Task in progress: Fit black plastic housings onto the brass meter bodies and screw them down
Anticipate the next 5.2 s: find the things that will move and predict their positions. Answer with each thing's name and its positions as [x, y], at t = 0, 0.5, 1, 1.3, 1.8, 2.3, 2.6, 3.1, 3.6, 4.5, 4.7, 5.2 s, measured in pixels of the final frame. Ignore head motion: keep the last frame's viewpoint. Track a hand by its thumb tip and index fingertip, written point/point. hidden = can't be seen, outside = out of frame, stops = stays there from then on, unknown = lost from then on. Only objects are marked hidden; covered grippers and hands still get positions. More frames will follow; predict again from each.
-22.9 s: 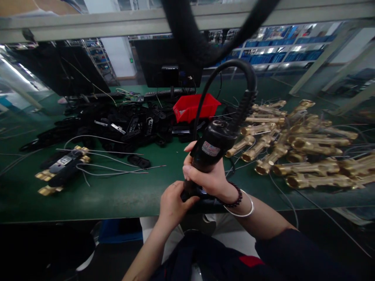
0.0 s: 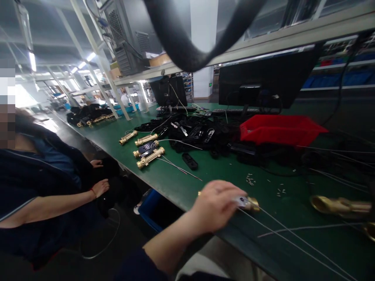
black plastic housing: [190, 161] [191, 163] [203, 184] [237, 209] [263, 237] [259, 220] [262, 223] [272, 237] [263, 236] [264, 233] [269, 233] [316, 274]
left hand: [237, 201]/[245, 193] [191, 166]/[196, 159] [194, 162]/[203, 160] [223, 181]/[227, 175] [242, 244]/[265, 224] [236, 202]/[249, 211] [240, 211]/[248, 208] [253, 225]/[253, 213] [247, 224]/[247, 213] [252, 232]/[249, 213] [262, 237]/[255, 213] [280, 276]/[286, 247]

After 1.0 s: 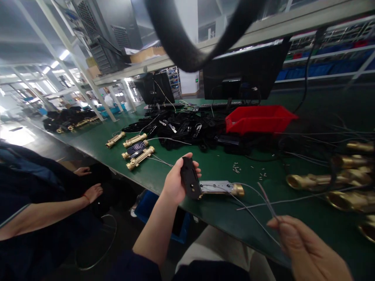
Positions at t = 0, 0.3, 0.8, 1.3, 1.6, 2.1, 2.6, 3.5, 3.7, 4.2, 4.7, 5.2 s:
black plastic housing: [190, 178] [219, 197] [245, 219] [239, 204] [241, 206] [251, 218] [244, 218] [245, 215] [249, 215] [287, 243] [261, 218] [288, 156]
left hand: [182, 158]/[191, 155] [208, 172]/[213, 167] [230, 228]/[248, 207] [221, 191]/[234, 197] [224, 198]/[233, 195] [237, 210]/[238, 199] [232, 209]/[233, 200] [237, 216]/[235, 200] [245, 219]/[240, 198] [262, 250]/[266, 224] [244, 224]/[256, 210] [239, 179]/[243, 171]
right hand: [279, 227]/[269, 230] [231, 226]/[223, 239] [262, 224]/[249, 238] [290, 233]/[273, 240] [276, 226]/[263, 233] [277, 224]/[266, 210] [267, 221]/[257, 213] [271, 228]/[256, 214] [268, 226]/[271, 233] [288, 242]/[276, 222] [310, 238]/[310, 204] [285, 168]/[271, 167]

